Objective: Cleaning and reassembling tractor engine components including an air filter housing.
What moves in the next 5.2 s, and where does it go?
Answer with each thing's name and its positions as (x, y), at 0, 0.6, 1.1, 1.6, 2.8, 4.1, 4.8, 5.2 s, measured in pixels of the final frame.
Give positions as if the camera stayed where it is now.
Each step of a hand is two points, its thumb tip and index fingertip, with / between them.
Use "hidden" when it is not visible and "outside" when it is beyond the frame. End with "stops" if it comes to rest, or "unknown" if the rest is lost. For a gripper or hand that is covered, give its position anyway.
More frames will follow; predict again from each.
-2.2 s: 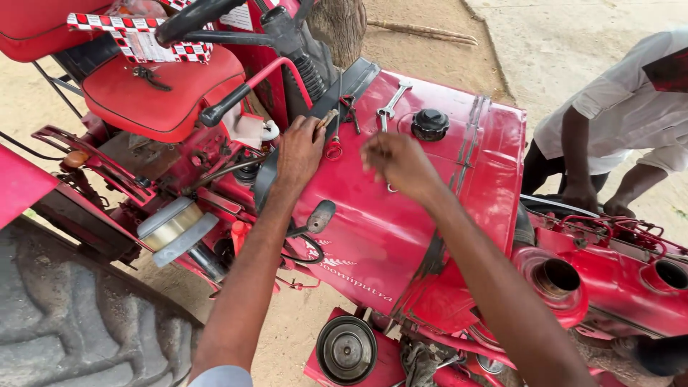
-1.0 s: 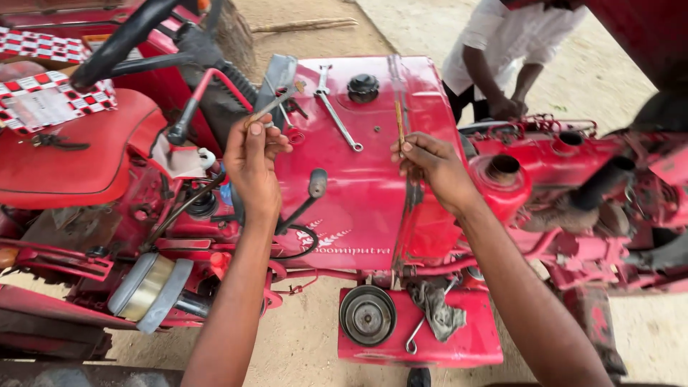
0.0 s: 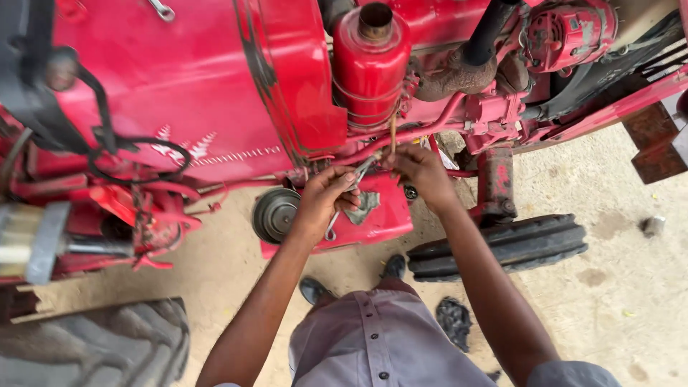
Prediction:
grey U-shaped metal rod: (363, 169) (381, 185) (377, 183) (383, 164) (394, 161) (390, 165) (386, 175) (384, 169)
thin brass-coloured rod: (393, 134) (388, 189) (388, 184) (388, 177) stops
left hand: (349, 176)/(356, 174) (378, 186)/(383, 185) (380, 190)/(383, 190) (377, 158)/(375, 144) (390, 147)/(381, 158) (386, 157)/(387, 159) (393, 153)/(385, 159) (377, 151)/(369, 160)
right hand: (394, 160)/(388, 161) (388, 204)/(395, 198) (393, 188)/(380, 193) (392, 175)/(391, 176) (405, 170)/(407, 166) (404, 169)/(400, 174) (388, 181)/(386, 178) (384, 173)/(390, 177)

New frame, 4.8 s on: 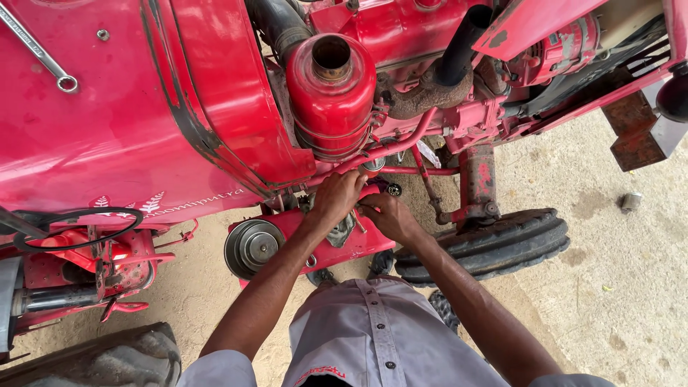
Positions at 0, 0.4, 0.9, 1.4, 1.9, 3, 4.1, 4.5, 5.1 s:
grey U-shaped metal rod: (359, 202) (357, 192) (360, 190) (360, 191) (364, 191) (361, 183) (357, 183) (355, 183) (257, 135)
left hand: (366, 177)/(358, 182) (349, 171)/(340, 180) (354, 190)/(357, 200) (354, 193)/(356, 201) (358, 191)/(360, 195) (354, 175)/(355, 178) (348, 179)/(348, 176) (350, 176)/(354, 185) (268, 196)/(284, 183)
right hand: (361, 211)/(359, 205) (358, 197)/(364, 200) (361, 172)/(362, 177) (359, 175)/(363, 182) (367, 173)/(366, 179) (370, 175)/(368, 176) (364, 176)/(359, 176) (357, 177)/(359, 182) (267, 171)/(273, 160)

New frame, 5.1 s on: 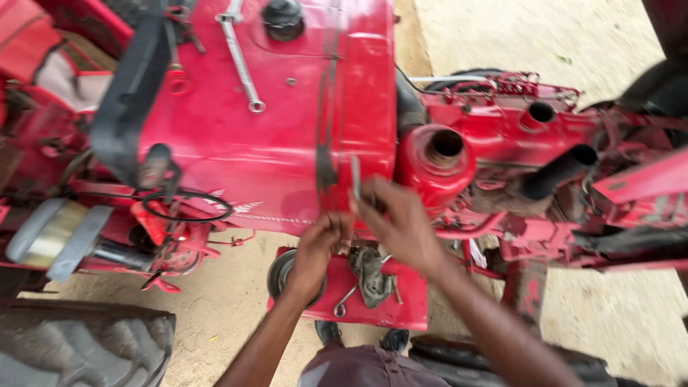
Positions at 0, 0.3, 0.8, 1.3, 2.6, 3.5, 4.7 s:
grey U-shaped metal rod: (356, 177) (229, 75) hidden hidden hidden hidden hidden
thin brass-coloured rod: (397, 290) (397, 290) (397, 290) hidden (397, 269) (415, 295) (412, 269)
left hand: (337, 228)/(352, 222) (256, 168)/(265, 145) (255, 155)/(267, 152) (356, 262)/(362, 263) (386, 258)/(382, 275) (418, 290)/(420, 294) (397, 285)/(397, 280)
right hand: (356, 204)/(360, 198) (243, 92)/(254, 91) (231, 53)/(244, 48) (382, 268)/(388, 264) (409, 278)/(407, 268) (420, 303)/(420, 300) (418, 267)/(421, 267)

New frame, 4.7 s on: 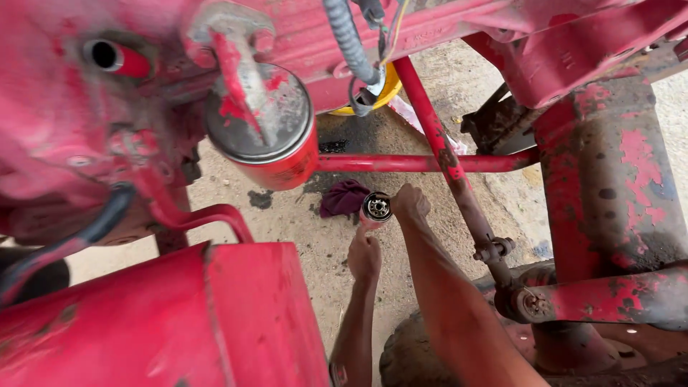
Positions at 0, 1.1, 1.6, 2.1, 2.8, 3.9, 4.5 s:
thin brass-coloured rod: (387, 200) (390, 217) (391, 227) (397, 226) (397, 231) (397, 239) (407, 259)
left hand: (369, 240)/(366, 230) (379, 249)/(379, 232) (380, 256)/(380, 241) (377, 257)/(378, 242) (376, 259)/(378, 246) (375, 262)/(382, 249) (380, 270)/(380, 247)
right hand: (398, 196)/(402, 194) (402, 217)/(405, 213) (404, 227)/(405, 229) (412, 232)/(407, 231) (410, 239)/(407, 240) (409, 246)/(409, 248) (390, 238)/(392, 243)

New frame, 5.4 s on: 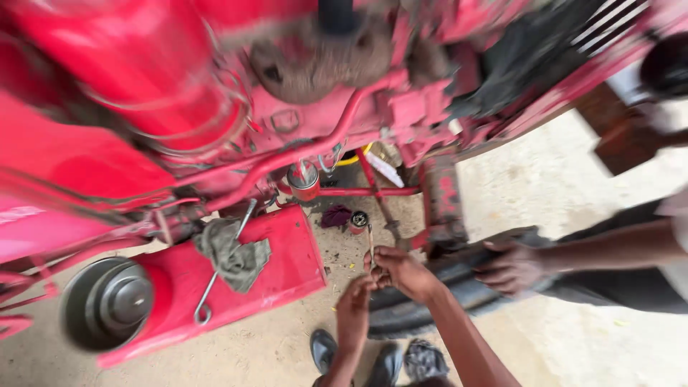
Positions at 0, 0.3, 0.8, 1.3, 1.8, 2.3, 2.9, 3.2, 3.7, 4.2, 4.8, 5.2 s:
thin brass-coloured rod: (371, 245) (376, 308) outside (91, 303) (228, 144) (245, 129) (257, 123) (252, 116) (258, 104) (249, 106) (257, 113) (256, 109)
left hand: (368, 287)/(373, 278) (366, 304)/(373, 283) outside (16, 308)/(63, 295) (223, 152)/(236, 159) (229, 152)/(239, 151) (244, 140)/(255, 149) (242, 127)/(242, 130) (240, 129)/(243, 140) (225, 108)/(242, 116) (240, 129)/(253, 145) (233, 124)/(263, 146)
right hand: (376, 259)/(369, 266) (388, 317)/(376, 323) outside (139, 324)/(121, 325) (221, 170)/(218, 168) (244, 135)/(245, 135) (254, 121)/(257, 130) (266, 114)/(264, 117) (273, 89)/(270, 89) (273, 88)/(266, 95) (262, 85)/(265, 91) (266, 84)/(267, 89)

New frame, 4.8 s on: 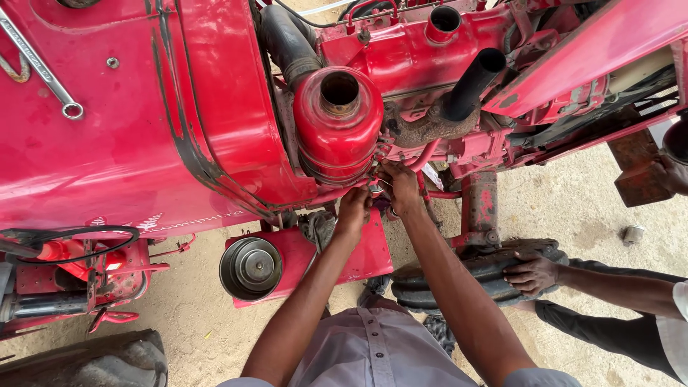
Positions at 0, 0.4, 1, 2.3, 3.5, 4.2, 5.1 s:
thin brass-coloured rod: (377, 177) (378, 175) (378, 175) (376, 172) (371, 166) (379, 167) (384, 162)
left hand: (364, 186)/(369, 197) (362, 184)/(378, 201) (370, 185)/(379, 196) (370, 180)/(379, 194) (359, 176)/(378, 189) (342, 195)/(341, 186) (339, 176)/(345, 178)
right hand: (386, 161)/(384, 162) (388, 160)/(385, 160) (390, 162)/(387, 161) (386, 158)/(385, 158) (386, 170)/(378, 170) (375, 179)/(371, 185) (383, 173)/(369, 180)

